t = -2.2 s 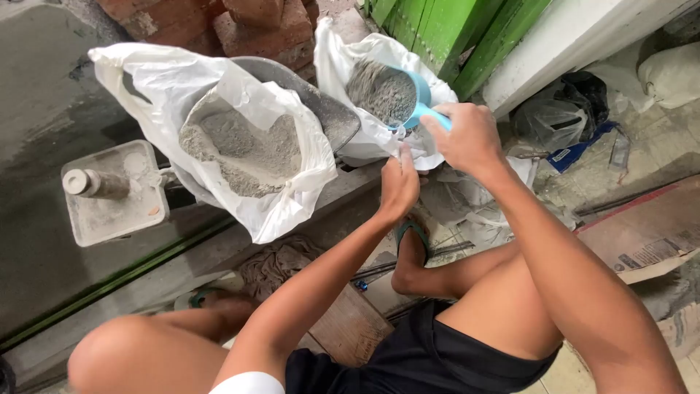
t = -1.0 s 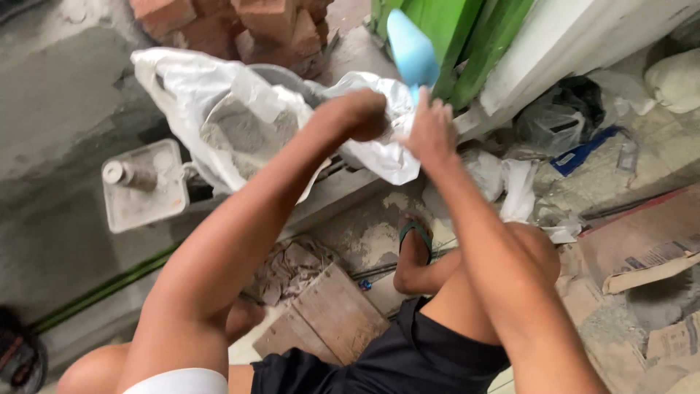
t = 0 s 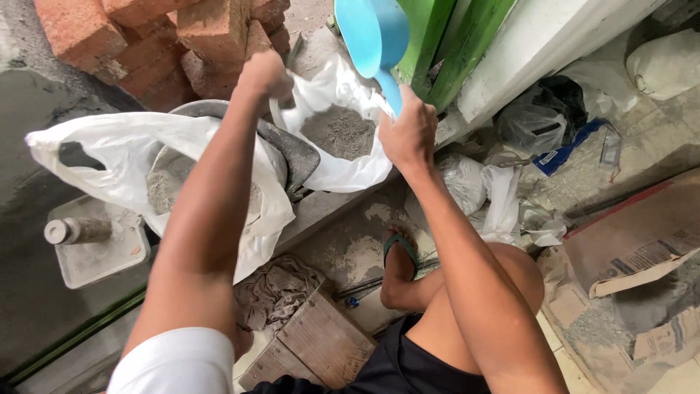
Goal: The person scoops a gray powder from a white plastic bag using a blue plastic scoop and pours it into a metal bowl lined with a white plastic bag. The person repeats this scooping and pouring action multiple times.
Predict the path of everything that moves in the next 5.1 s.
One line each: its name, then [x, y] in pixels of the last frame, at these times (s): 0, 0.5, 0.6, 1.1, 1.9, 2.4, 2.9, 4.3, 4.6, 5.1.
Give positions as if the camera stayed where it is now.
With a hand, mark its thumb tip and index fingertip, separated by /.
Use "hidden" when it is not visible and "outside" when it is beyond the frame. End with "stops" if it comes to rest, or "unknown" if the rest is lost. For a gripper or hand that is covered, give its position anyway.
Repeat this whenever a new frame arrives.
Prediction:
blue plastic scoop: [374, 38] [389, 27] [390, 24] [362, 43] [298, 60] [182, 200] [187, 230] [190, 195] [198, 190] [223, 162]
white plastic bag: [170, 181] [170, 181] [170, 181] [170, 181] [170, 181] [206, 207] [165, 208] [192, 199] [197, 193] [225, 176]
white plastic bag: [339, 129] [340, 121] [340, 118] [335, 134] [317, 120] stops
left hand: [285, 96]/[279, 91] [272, 24]/[280, 48] [275, 19]/[281, 42] [273, 68]/[276, 81] [183, 117]/[158, 71] [117, 190]/[129, 172] [36, 145]/[78, 173] [98, 127]/[79, 152] [108, 133]/[93, 163] [105, 100]/[120, 109]
right hand: [374, 109]/[387, 103] [390, 88]/[392, 81] [390, 87]/[391, 81] [376, 106]/[383, 98] [335, 108]/[338, 104] [226, 227]/[227, 185] [255, 271]/[241, 233] [208, 213]/[172, 202] [205, 191]/[203, 169] [243, 160]/[251, 136]

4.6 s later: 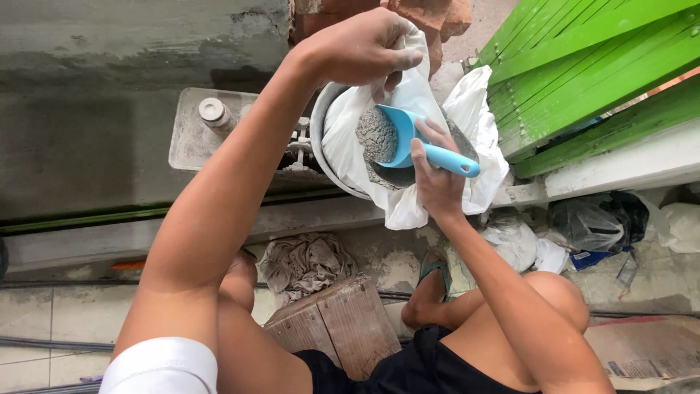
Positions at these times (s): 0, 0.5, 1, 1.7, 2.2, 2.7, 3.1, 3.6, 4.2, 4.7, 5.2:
blue plastic scoop: [402, 138] [427, 127] [517, 109] [605, 136] [593, 140] [543, 149] [493, 158] [483, 178] [488, 171] [488, 177] [522, 160]
white plastic bag: [377, 140] [381, 138] [391, 137] [410, 134] stops
white plastic bag: [476, 131] [476, 131] [476, 131] [480, 148] [479, 149] [480, 154] [485, 141] [497, 157] [510, 177] [490, 168] [501, 149]
left hand: [421, 59]/[396, 74] [407, 32]/[400, 44] unknown
right hand: [415, 142]/[416, 124] [462, 134]/[459, 118] [589, 125]/[565, 102] [669, 160]/[640, 138] [658, 156]/[626, 138] [589, 150]/[580, 140] [485, 167]/[488, 150] [472, 179]/[476, 161] [484, 174]/[487, 150] [480, 185]/[473, 165] [518, 154]/[516, 135]

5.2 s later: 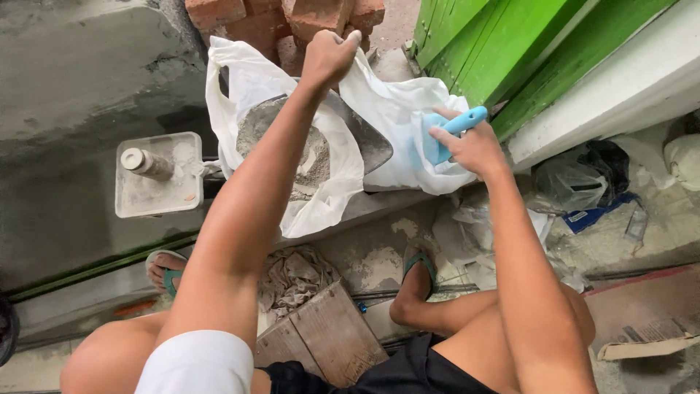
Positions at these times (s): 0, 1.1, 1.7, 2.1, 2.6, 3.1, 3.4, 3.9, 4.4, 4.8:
blue plastic scoop: [440, 135] [303, 143] [292, 148] [294, 153] [309, 146] [325, 128] [360, 112] [486, 92] [495, 134] [466, 137]
white plastic bag: [295, 148] [263, 155] [255, 158] [270, 162] [271, 158] [269, 144] [279, 146] stops
white plastic bag: [407, 129] [339, 133] [339, 133] [339, 133] [339, 133] [339, 133] [339, 133] [339, 133] [428, 139] [443, 147]
left hand: [361, 37]/[341, 59] [204, 87]/[212, 76] [202, 105]/[217, 78] [233, 121]/[241, 105] [216, 114]/[223, 87] [180, 94]/[185, 75] [202, 100]/[177, 63] [427, 182]/[437, 154] [393, 202]/[402, 184] [432, 209]/[435, 209]
right hand: [431, 130]/[430, 110] [327, 165]/[317, 130] [295, 161]/[290, 142] [300, 152]/[300, 138] [330, 140]/[330, 129] [364, 128]/[363, 114] [412, 119]/[404, 102] [545, 118]/[538, 103] [545, 139]/[533, 132] [504, 133]/[502, 123]

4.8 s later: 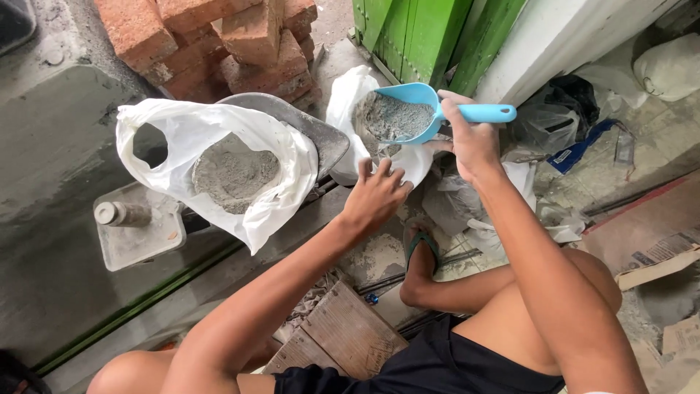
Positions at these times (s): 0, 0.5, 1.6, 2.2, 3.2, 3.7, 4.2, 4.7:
blue plastic scoop: [411, 114] [376, 154] [383, 151] [404, 118] [252, 135] [222, 165] [218, 173] [231, 157]
white plastic bag: [230, 170] [230, 170] [230, 170] [230, 170] [234, 168] [226, 177] [232, 173] [248, 171]
white plastic bag: [377, 131] [370, 135] [385, 142] [362, 118] [316, 132] stops
left hand: [398, 191]/[401, 191] [392, 193]/[399, 191] [365, 119]/[340, 101] [260, 39]/[267, 55] [183, 167]/[168, 164] [154, 173]/[152, 182] [158, 163]/[159, 174] [188, 187]/[190, 182]
right hand: [444, 100]/[443, 91] [375, 167]/[370, 148] [378, 169]/[368, 155] [396, 141]/[388, 126] [304, 161]/[290, 132] [245, 187]/[219, 181] [245, 187]/[214, 176] [233, 174]/[231, 158]

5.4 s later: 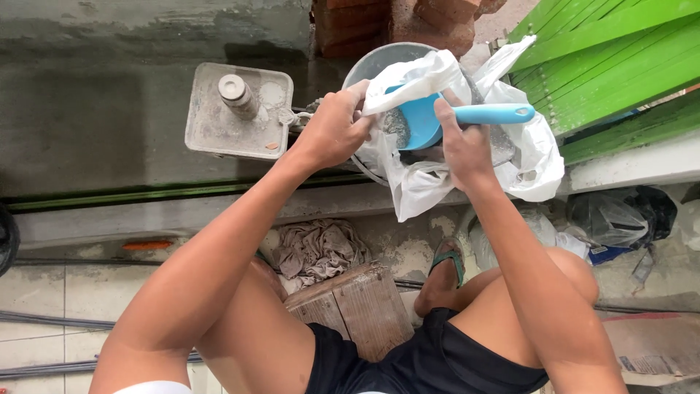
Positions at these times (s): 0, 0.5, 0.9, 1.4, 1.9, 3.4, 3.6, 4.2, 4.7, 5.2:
blue plastic scoop: [421, 116] [441, 121] [484, 112] [596, 132] [632, 178] [615, 115] [536, 140] [431, 137] [434, 146] [439, 129]
white plastic bag: [410, 134] [414, 133] [417, 129] [445, 129] [445, 129] [445, 129] [420, 132] [412, 137] [410, 137] [415, 133]
left hand: [378, 115]/[380, 105] [381, 94]/[382, 96] [397, 78]/[386, 71] [500, 111]/[507, 76] [537, 95]/[546, 35] [450, 253]/[471, 185] [403, 219]/[434, 187] [444, 249]/[468, 238] [413, 209]/[415, 210] [421, 196]/[416, 202]
right hand: [441, 101]/[447, 94] [477, 112]/[466, 107] [539, 113]/[511, 123] [669, 151]/[619, 146] [681, 187]/[645, 193] [686, 145]/[695, 97] [557, 170]/[563, 131] [415, 149]/[415, 121] [430, 139]/[433, 130] [437, 115]/[437, 104]

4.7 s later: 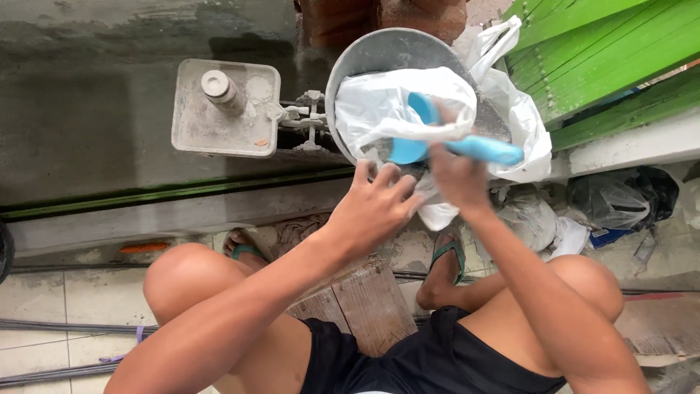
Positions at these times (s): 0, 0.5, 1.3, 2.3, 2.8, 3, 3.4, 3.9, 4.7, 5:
blue plastic scoop: [424, 134] [429, 116] [454, 111] [628, 123] [544, 129] [578, 109] [635, 96] [538, 125] [539, 122] [524, 140]
white plastic bag: [399, 126] [403, 121] [418, 137] [421, 123] stops
white plastic bag: [514, 118] [514, 118] [514, 118] [514, 118] [509, 125] [518, 129] [570, 142] [520, 135] [531, 138] [504, 137]
left hand: [406, 200]/[408, 200] [412, 186]/[407, 192] [400, 110]/[395, 102] [554, 253]/[563, 196] [525, 192]/[516, 191] [544, 181]/[534, 173] [587, 184]/[578, 181] [516, 191]/[506, 193] [494, 182]/[473, 165] [465, 160]/[454, 166]
right hand: [420, 127]/[423, 118] [426, 102]/[426, 90] [496, 104]/[474, 112] [692, 139]/[651, 140] [531, 145]/[549, 120] [558, 125]/[585, 96] [644, 100]/[667, 74] [539, 125]/[549, 103] [538, 124]/[543, 102] [520, 146]/[524, 126]

